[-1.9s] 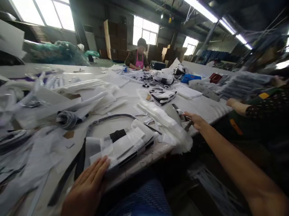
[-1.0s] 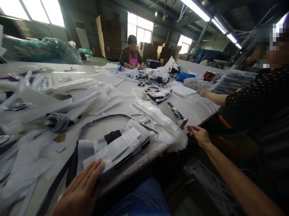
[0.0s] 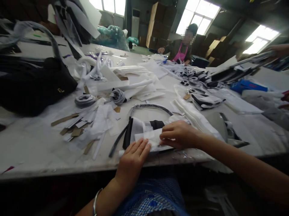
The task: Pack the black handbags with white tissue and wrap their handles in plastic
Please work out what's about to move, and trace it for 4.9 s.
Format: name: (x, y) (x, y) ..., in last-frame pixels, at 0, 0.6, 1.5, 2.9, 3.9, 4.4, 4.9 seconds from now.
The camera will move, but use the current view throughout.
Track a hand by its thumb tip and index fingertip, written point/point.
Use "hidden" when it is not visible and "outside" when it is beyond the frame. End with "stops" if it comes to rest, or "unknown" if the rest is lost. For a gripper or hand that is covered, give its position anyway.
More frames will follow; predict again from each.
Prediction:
black handbag wrapped in white tissue: (151, 134) (151, 134) (151, 134) (163, 124) (164, 136) (172, 138) (170, 143)
rolled strap in plastic: (117, 96) (117, 96) (117, 96) (117, 96) (120, 96) (133, 91) (152, 94)
left hand: (144, 152)/(151, 145) (147, 150)/(150, 146) (148, 149)/(151, 146) (136, 124)/(123, 107) (127, 93)/(124, 91) (130, 84)/(131, 91) (159, 96)/(155, 100)
right hand: (162, 143)/(165, 142) (146, 133)/(149, 129) (145, 133)/(144, 124) (196, 122)/(197, 111) (169, 139)/(157, 126) (185, 123)/(162, 121) (188, 108)/(177, 107)

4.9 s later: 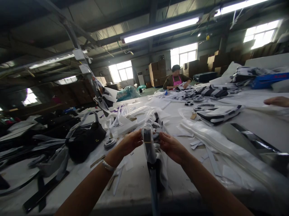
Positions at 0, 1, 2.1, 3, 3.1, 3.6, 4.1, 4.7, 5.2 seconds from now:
black handbag wrapped in white tissue: (156, 163) (161, 157) (154, 155) (150, 155) (150, 155) (153, 159) (154, 159) (154, 161) (152, 161)
rolled strap in plastic: (148, 127) (152, 119) (145, 122) (148, 123) (148, 123) (152, 123) (153, 123) (154, 124) (154, 130)
cardboard strip: hidden hidden hidden (170, 129) (164, 135) (156, 129) (156, 130) (149, 127) (142, 125)
left hand: (144, 130)/(146, 132) (152, 122)/(148, 122) (145, 121)/(141, 124) (145, 123)/(144, 129) (146, 123)/(145, 129) (150, 125)/(149, 131) (151, 125)/(151, 130) (156, 129)/(150, 137) (153, 127)/(141, 115)
right hand: (159, 133)/(157, 134) (154, 124)/(151, 126) unknown

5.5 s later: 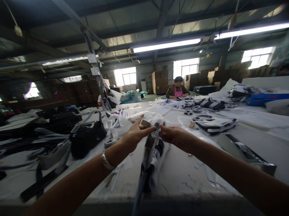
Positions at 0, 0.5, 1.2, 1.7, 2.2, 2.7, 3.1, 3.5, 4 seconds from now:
black handbag wrapped in white tissue: (153, 157) (152, 160) (152, 160) (151, 163) (151, 164) (154, 165) stops
rolled strap in plastic: (156, 130) (156, 127) (156, 127) (158, 127) (156, 126) stops
cardboard strip: (146, 124) (153, 128) (154, 129) (154, 130) (149, 127) (148, 126) (151, 125) (149, 127) (152, 126)
left hand: (157, 127)/(143, 115) (156, 128)/(151, 117) (157, 128)/(153, 120) (158, 130)/(152, 125) (154, 130)/(150, 116) (150, 128)/(148, 121) (151, 128)/(152, 120) (148, 129)/(150, 125) (151, 131)/(154, 127)
right hand: (160, 124)/(158, 130) (162, 132)/(159, 131) (161, 135)/(158, 131) (157, 130)/(154, 130) (154, 129)/(155, 133) stops

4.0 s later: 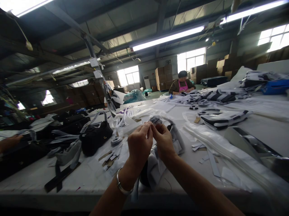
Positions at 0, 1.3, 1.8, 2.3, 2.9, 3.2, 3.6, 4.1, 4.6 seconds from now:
black handbag wrapped in white tissue: (154, 160) (157, 157) (159, 155) (159, 153) (157, 153) (156, 157) (155, 157) stops
rolled strap in plastic: (155, 121) (154, 130) (150, 129) (150, 130) (157, 127) (162, 126) (163, 128) (161, 131) (156, 132)
cardboard strip: (150, 123) (153, 126) (150, 124) (150, 125) (153, 126) (157, 128) (155, 129) (155, 129) (154, 126)
left hand: (149, 128)/(152, 123) (155, 127)/(153, 124) (152, 125)/(150, 122) (153, 124)/(150, 122) (153, 126)/(152, 123) (158, 130)/(156, 126) (159, 133)/(157, 128) (155, 131)/(156, 127) (153, 128)/(155, 125)
right hand: (152, 125)/(154, 128) (167, 131)/(165, 130) (265, 143)/(268, 149) outside/(288, 155) (222, 151)/(223, 152) (163, 131)/(163, 135) (158, 131)/(161, 138) (158, 129)/(163, 143) (172, 133)/(169, 129)

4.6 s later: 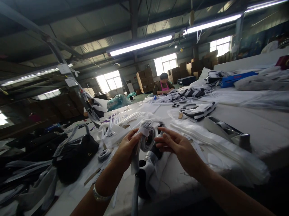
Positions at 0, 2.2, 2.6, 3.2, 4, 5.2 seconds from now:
black handbag wrapped in white tissue: (149, 164) (152, 153) stops
rolled strap in plastic: (147, 136) (146, 117) stops
hang tag with string: hidden hidden (112, 131) (127, 137) (145, 139) (150, 151)
left hand: (142, 133)/(144, 130) (125, 137)/(124, 136) (114, 126)/(114, 128) (122, 112)/(124, 115) (129, 119)/(130, 122) (149, 145)/(147, 144)

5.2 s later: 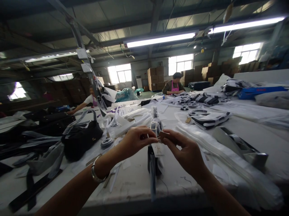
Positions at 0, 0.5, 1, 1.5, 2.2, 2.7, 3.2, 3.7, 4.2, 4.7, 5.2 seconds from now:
hang tag with string: (158, 148) (160, 142) (165, 144) (159, 153) (170, 145) (160, 142) (167, 147) (158, 139) (154, 140) (151, 148) (149, 155)
left hand: (159, 142)/(156, 141) (154, 139)/(153, 140) (155, 137)/(155, 139) (155, 125)/(152, 132) (152, 130)/(152, 133) (160, 143)/(160, 141) (142, 136)/(144, 135) (152, 140)/(151, 129) (154, 141)/(153, 127) (152, 148)/(160, 135) (147, 161)/(140, 148)
right hand: (165, 141)/(163, 131) (165, 142)/(163, 132) (169, 142)/(165, 134) (162, 149)/(156, 144) (170, 141)/(166, 144) (155, 137)/(157, 144) (162, 141)/(159, 136) (161, 139)/(157, 135) (156, 140)/(153, 140) (156, 139)/(151, 139) (154, 148)/(153, 145)

